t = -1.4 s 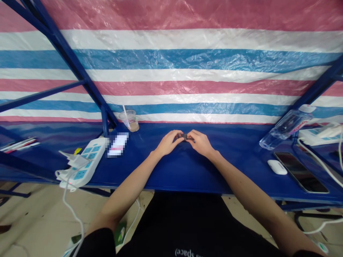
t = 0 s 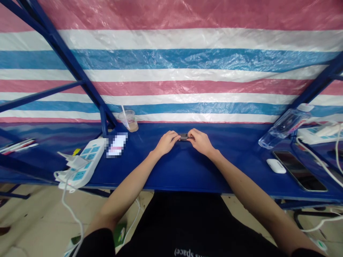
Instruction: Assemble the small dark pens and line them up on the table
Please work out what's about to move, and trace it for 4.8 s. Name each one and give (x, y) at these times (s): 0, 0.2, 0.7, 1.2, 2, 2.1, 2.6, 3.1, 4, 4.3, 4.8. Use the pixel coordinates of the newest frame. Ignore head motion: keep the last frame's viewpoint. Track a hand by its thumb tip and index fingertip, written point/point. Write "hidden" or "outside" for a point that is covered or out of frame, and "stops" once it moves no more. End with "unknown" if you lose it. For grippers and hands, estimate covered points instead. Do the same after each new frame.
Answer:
small dark pen: (184, 137) (184, 138) (184, 138) (185, 138) (188, 131) (188, 131) (187, 131) (189, 133) (186, 139) (186, 142) (185, 144)
small dark pen: hidden hidden hidden hidden (189, 135) (189, 135) (189, 135) (189, 136) (186, 141) (186, 143) (185, 146)
small dark pen: hidden hidden hidden hidden (189, 137) (189, 137) (189, 137) (189, 138) (186, 142) (186, 145) (185, 148)
small dark pen: hidden hidden hidden hidden (189, 139) (189, 139) (189, 139) (189, 139) (186, 144) (186, 146) (185, 149)
small dark pen: (188, 141) (188, 141) (188, 141) (188, 141) (188, 141) (188, 141) (188, 141) (189, 142) (186, 145) (186, 149) (185, 152)
left hand: (180, 136)/(180, 141) (181, 137)/(180, 140) (181, 137)/(181, 143) (180, 137)/(180, 141) (179, 134)/(179, 136) (179, 134)/(179, 136) (178, 132)/(177, 130) (184, 143)/(184, 129) (183, 148)/(186, 140) (183, 151)/(187, 143) (182, 154)/(187, 145)
right hand: (189, 138)/(188, 138) (188, 139)/(188, 139) (188, 139)/(189, 139) (186, 139)/(190, 139) (200, 121)/(198, 128) (200, 121)/(198, 128) (195, 129)/(194, 130) (196, 132)/(193, 133) (188, 148)/(192, 141) (189, 152)/(192, 144) (188, 156)/(191, 146)

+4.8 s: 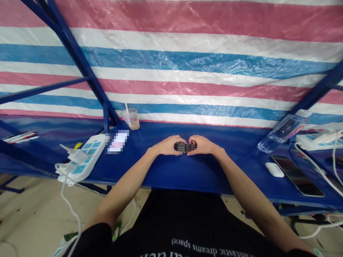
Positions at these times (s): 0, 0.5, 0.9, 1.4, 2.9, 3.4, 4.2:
small dark pen: (185, 144) (185, 145) (186, 145) (186, 144) (185, 138) stops
left hand: (182, 154)/(187, 145) (184, 156)/(187, 146) (185, 156)/(187, 147) (182, 142)/(182, 144) (183, 139)/(183, 138) (180, 137)/(180, 138) (179, 135)/(177, 141)
right hand: (188, 155)/(191, 146) (188, 157)/(192, 147) (187, 154)/(191, 147) (190, 142)/(192, 144) (189, 139)/(189, 142) (190, 137)/(190, 141) (190, 137)/(190, 141)

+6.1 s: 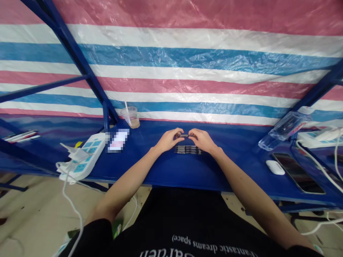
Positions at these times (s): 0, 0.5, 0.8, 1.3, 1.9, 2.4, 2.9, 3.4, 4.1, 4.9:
left hand: (184, 138)/(184, 134) (182, 134)/(180, 140) (183, 134)/(181, 136) (179, 130)/(179, 136) (176, 128)/(176, 130) (182, 135)/(182, 137) (184, 137)/(182, 134) (182, 133)/(179, 138) (182, 135)/(181, 140) (183, 135)/(182, 140)
right hand: (190, 137)/(187, 136) (188, 136)/(186, 137) (189, 136)/(187, 136) (191, 134)/(188, 134) (195, 129)/(192, 130) (188, 136)/(188, 137) (187, 136)/(186, 138) (188, 136)/(188, 136) stops

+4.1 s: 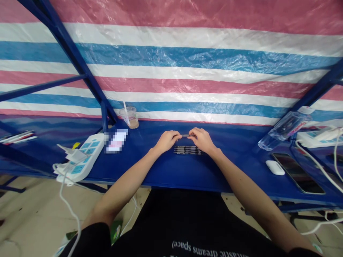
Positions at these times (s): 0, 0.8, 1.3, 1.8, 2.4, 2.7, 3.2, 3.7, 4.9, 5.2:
left hand: (182, 135)/(181, 140) (183, 136)/(182, 140) (179, 131)/(180, 131) (180, 132)/(180, 133) (180, 133)/(180, 134) (179, 134)/(179, 133) (186, 145)/(185, 145) (184, 144)/(183, 144) stops
right hand: (188, 136)/(189, 137) (188, 137)/(189, 138) (192, 127)/(192, 131) (204, 118)/(195, 127) (203, 119)/(194, 129) (191, 136)/(191, 137) (192, 135)/(191, 132) (188, 137)/(189, 139) (190, 142)/(191, 143) (190, 142)/(191, 143)

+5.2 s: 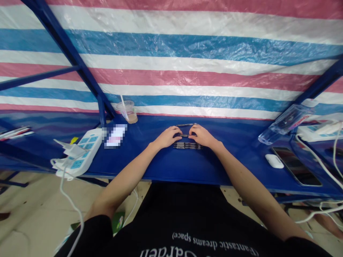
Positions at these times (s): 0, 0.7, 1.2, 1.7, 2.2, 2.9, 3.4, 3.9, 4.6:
left hand: (181, 137)/(183, 136) (181, 132)/(180, 133) (180, 130)/(178, 137) (181, 131)/(180, 130) (180, 129)/(179, 132) (178, 128)/(178, 133) (180, 129)/(180, 130) (179, 128)/(178, 133) (182, 130)/(181, 129)
right hand: (189, 136)/(190, 137) (188, 133)/(186, 134) (188, 132)/(187, 135) (190, 131)/(185, 129) stops

